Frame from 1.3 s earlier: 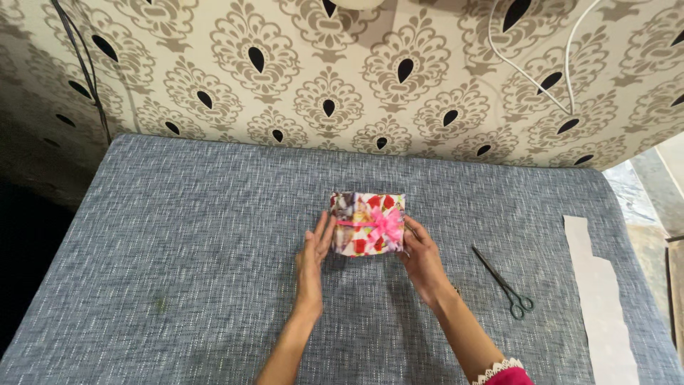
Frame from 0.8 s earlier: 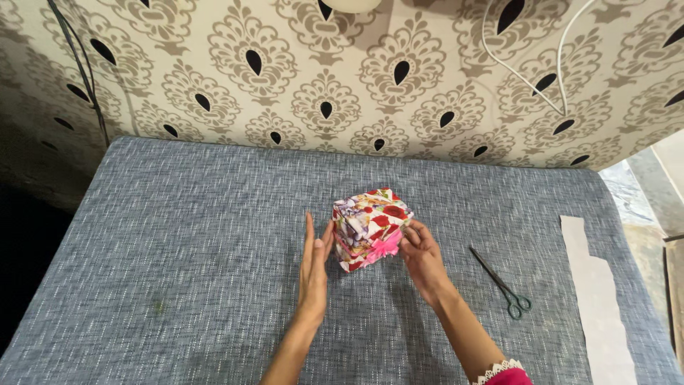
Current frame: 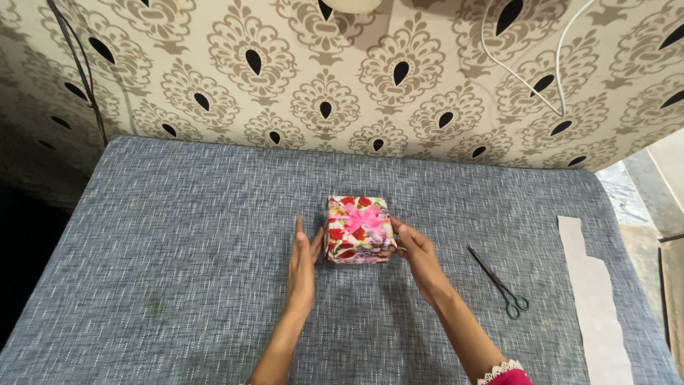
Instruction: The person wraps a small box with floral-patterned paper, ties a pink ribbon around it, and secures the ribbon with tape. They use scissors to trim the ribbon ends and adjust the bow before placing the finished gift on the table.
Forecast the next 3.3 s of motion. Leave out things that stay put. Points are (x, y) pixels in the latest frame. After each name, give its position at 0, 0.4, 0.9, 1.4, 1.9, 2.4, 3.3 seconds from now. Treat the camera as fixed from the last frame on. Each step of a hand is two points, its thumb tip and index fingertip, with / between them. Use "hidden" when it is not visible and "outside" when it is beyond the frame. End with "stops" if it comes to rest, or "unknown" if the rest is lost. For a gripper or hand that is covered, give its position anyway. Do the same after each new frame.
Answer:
floral gift box with pink bow: (359, 229) (345, 229) (352, 238) stops
left hand: (298, 234)/(298, 215) (291, 243)/(289, 229) (317, 258)/(312, 241) (313, 252)/(318, 240) (318, 256)/(308, 239) (322, 259)/(308, 234) (316, 253)/(307, 226)
right hand: (402, 228)/(390, 221) (388, 240)/(378, 221) (388, 258)/(387, 237) (390, 256)/(383, 236) (387, 253)/(389, 233) (408, 264)/(403, 238) outside/(634, 345)

